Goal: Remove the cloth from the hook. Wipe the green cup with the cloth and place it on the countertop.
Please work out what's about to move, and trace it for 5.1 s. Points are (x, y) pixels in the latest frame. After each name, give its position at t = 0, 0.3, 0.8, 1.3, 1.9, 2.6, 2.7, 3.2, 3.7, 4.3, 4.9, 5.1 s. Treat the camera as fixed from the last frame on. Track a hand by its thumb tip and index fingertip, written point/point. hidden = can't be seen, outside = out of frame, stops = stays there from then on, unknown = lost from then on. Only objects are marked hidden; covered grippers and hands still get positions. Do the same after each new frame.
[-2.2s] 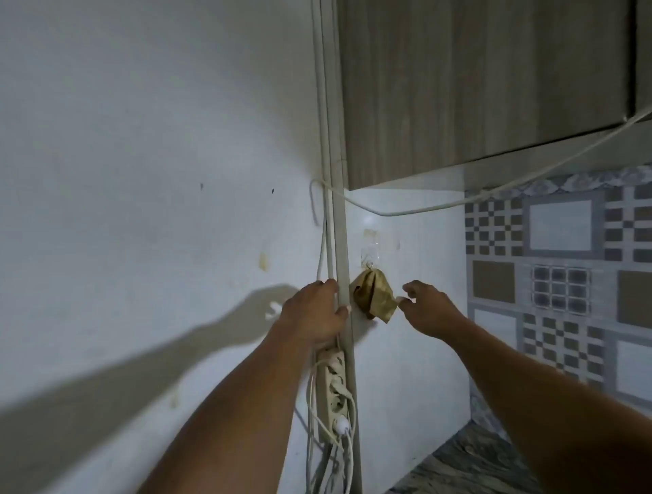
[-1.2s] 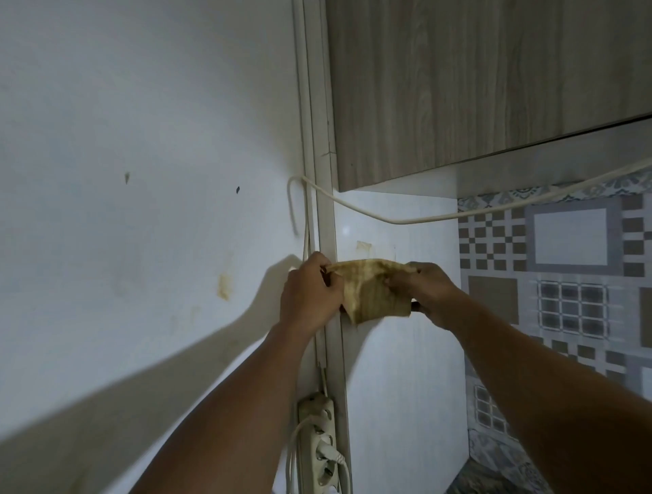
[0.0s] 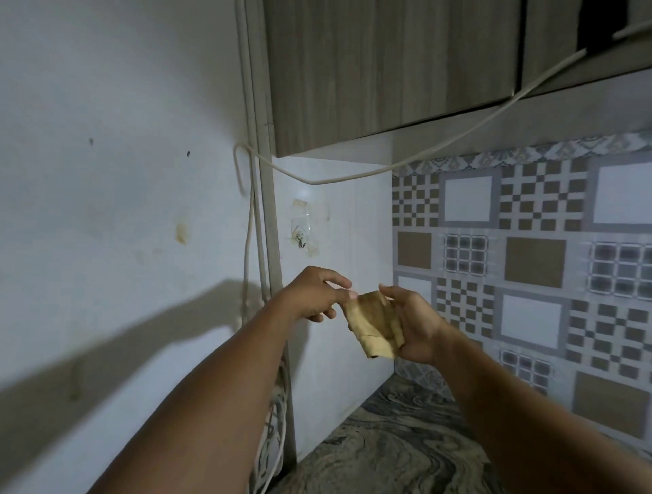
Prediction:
yellow-brown cloth: (374, 324) (408, 364) (498, 429) outside outside outside outside outside outside outside (474, 485) (470, 485)
left hand: (353, 292)/(351, 286) (386, 341)/(380, 334) (461, 400)/(455, 408) outside outside outside outside outside (456, 483)/outside (467, 473)/outside outside/(462, 473) (459, 484)/(457, 474)
right hand: (380, 288)/(360, 308) (411, 337)/(387, 345) (487, 416)/(479, 411) outside outside outside outside outside (476, 479)/outside (494, 486)/outside (493, 476)/outside (488, 477)/outside

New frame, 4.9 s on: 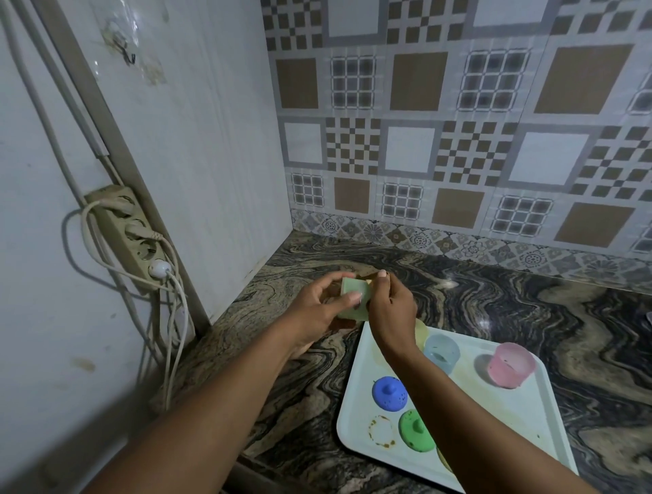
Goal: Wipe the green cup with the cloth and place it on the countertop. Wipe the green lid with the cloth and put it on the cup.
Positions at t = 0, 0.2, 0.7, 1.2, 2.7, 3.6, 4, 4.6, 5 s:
yellow-brown cloth: (369, 282) (365, 284) (372, 283) (369, 295) (353, 297) (356, 317) (371, 353) (459, 353) (482, 398)
translucent green cup: (354, 298) (353, 302) (330, 292) (342, 291) (339, 270) (331, 323) (303, 391) (321, 394) (321, 394)
left hand: (359, 294)/(358, 278) (357, 285)/(355, 279) (317, 273)/(332, 283) (346, 283)/(338, 268) (345, 269)/(350, 275) (338, 309)/(323, 298) (324, 402)/(308, 371) (412, 422)/(412, 397) (423, 421)/(417, 409)
right hand: (383, 271)/(372, 296) (378, 274)/(363, 295) (385, 276)/(368, 269) (379, 273)/(356, 285) (369, 268)/(359, 257) (354, 302)/(345, 321) (378, 337)/(361, 342) (466, 331)/(445, 336) (487, 379)/(474, 381)

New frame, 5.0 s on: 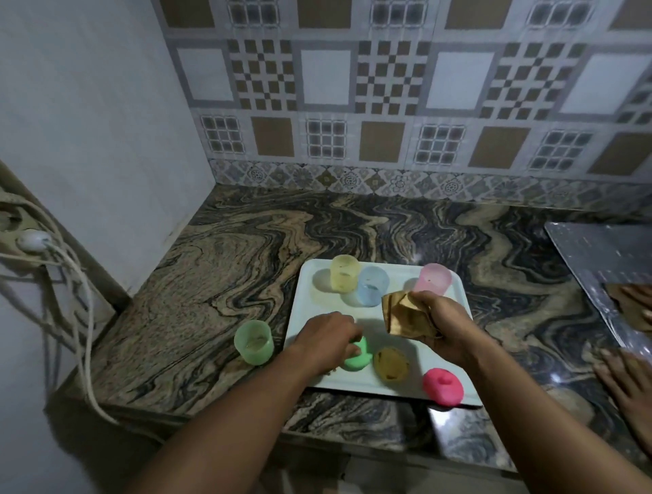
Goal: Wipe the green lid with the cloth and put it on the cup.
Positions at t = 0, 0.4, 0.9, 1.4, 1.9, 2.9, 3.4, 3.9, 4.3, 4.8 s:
yellow-brown cloth: (407, 315) (380, 303) (344, 288) (345, 275) (353, 268) (358, 263) (352, 260) (335, 216) (349, 244) (347, 260)
green lid with knob: (356, 352) (333, 303) (329, 263) (325, 278) (335, 273) (331, 253) (327, 245) (321, 234) (319, 231) (328, 253)
left hand: (359, 345)/(354, 336) (333, 295)/(332, 291) (327, 267)/(316, 274) (328, 262)/(328, 264) (335, 259)/(337, 269) (330, 251)/(335, 253) (320, 237)/(323, 243) (308, 231)/(314, 232) (306, 228)/(311, 230) (328, 247)/(330, 235)
right hand: (411, 297)/(401, 301) (361, 315)/(340, 302) (355, 277)/(334, 264) (345, 261)/(335, 257) (352, 254)/(342, 253) (353, 243)/(343, 240) (349, 245)/(339, 238) (349, 237)/(337, 208) (354, 223)/(343, 216) (342, 233)/(331, 240)

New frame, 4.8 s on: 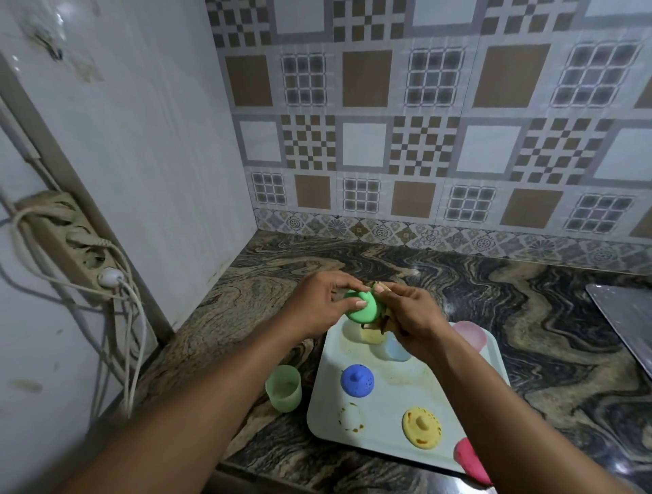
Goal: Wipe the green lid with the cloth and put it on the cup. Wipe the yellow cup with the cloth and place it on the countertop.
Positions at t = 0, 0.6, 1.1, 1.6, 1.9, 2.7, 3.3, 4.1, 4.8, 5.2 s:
yellow-brown cloth: (379, 314) (347, 312) (370, 302) (365, 295) (368, 311) (337, 315) (321, 326) (326, 370) (341, 358) (405, 314)
green lid with knob: (362, 307) (330, 280) (352, 284) (342, 287) (344, 296) (311, 296) (287, 316) (271, 388) (273, 385) hidden
left hand: (361, 300)/(364, 289) (329, 273)/(324, 274) (348, 282)/(355, 262) (350, 279)/(340, 283) (354, 280)/(337, 289) (313, 286)/(308, 292) (289, 300)/(286, 306) (286, 373)/(283, 369) (296, 369)/(283, 365) (340, 332)/(341, 311)
right hand: (375, 287)/(364, 293) (371, 319)/(349, 306) (371, 283)/(353, 282) (355, 289)/(346, 287) (362, 283)/(359, 297) (360, 323)/(338, 309) (328, 322)/(320, 326) (335, 371)/(323, 372) (342, 355)/(340, 351) (412, 306)/(399, 303)

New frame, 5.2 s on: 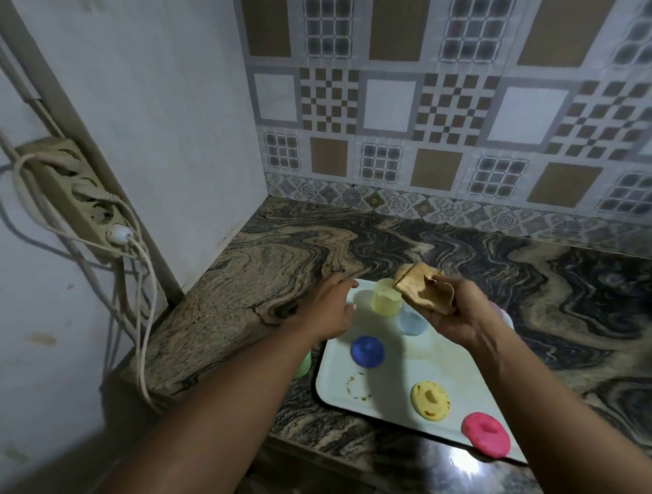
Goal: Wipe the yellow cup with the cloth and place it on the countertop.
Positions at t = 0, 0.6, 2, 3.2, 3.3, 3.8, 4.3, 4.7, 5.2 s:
yellow-brown cloth: (424, 288) (446, 297) (396, 322) (416, 255) (419, 245) (424, 268) (424, 266) (427, 298) (413, 303)
translucent yellow cup: (387, 297) (388, 284) (414, 294) (409, 268) (410, 267) (414, 275) (413, 277) (407, 277) (401, 278)
left hand: (354, 303)/(356, 282) (376, 290)/(373, 297) (410, 287)/(414, 289) (402, 252)/(373, 287) (404, 251)/(393, 269) (416, 282)/(409, 258) (414, 290)/(407, 254) (404, 283)/(402, 250) (390, 279)/(387, 254)
right hand: (432, 281)/(418, 277) (457, 278)/(441, 282) (418, 264)/(397, 283) (446, 244)/(415, 244) (442, 246)/(416, 236) (433, 264)/(412, 261) (431, 267)/(416, 264) (420, 282)/(408, 272) (414, 264)/(399, 271)

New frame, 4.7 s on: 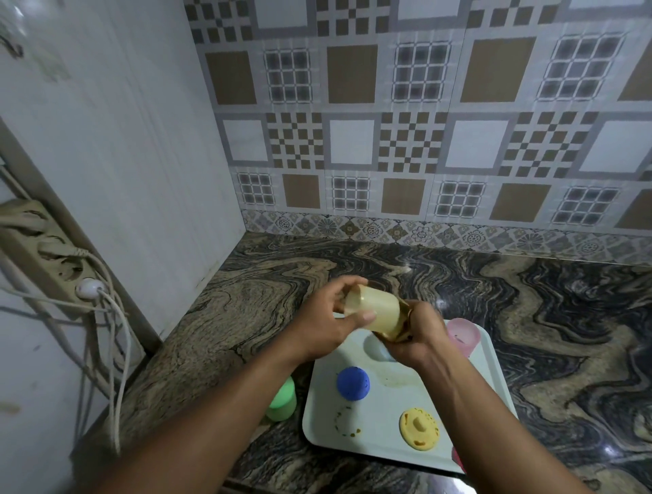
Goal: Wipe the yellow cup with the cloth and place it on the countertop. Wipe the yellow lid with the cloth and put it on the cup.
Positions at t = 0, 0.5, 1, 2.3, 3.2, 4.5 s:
yellow-brown cloth: (401, 324) (389, 331) (333, 276) (379, 332) (471, 408) (418, 352)
translucent yellow cup: (374, 310) (369, 311) (318, 301) hidden (300, 354) (300, 354)
yellow lid with knob: (419, 428) (419, 428) (419, 428) (419, 428) (444, 440) (421, 343)
left hand: (375, 314)/(370, 281) (362, 310)/(358, 285) (307, 286)/(331, 293) (324, 351)/(310, 316) (425, 421)/(424, 415) (408, 351)/(400, 350)
right hand: (394, 309)/(382, 300) (385, 292)/(372, 300) (343, 308)/(328, 284) (384, 330)/(373, 325) (483, 415)/(468, 416) (421, 347)/(412, 334)

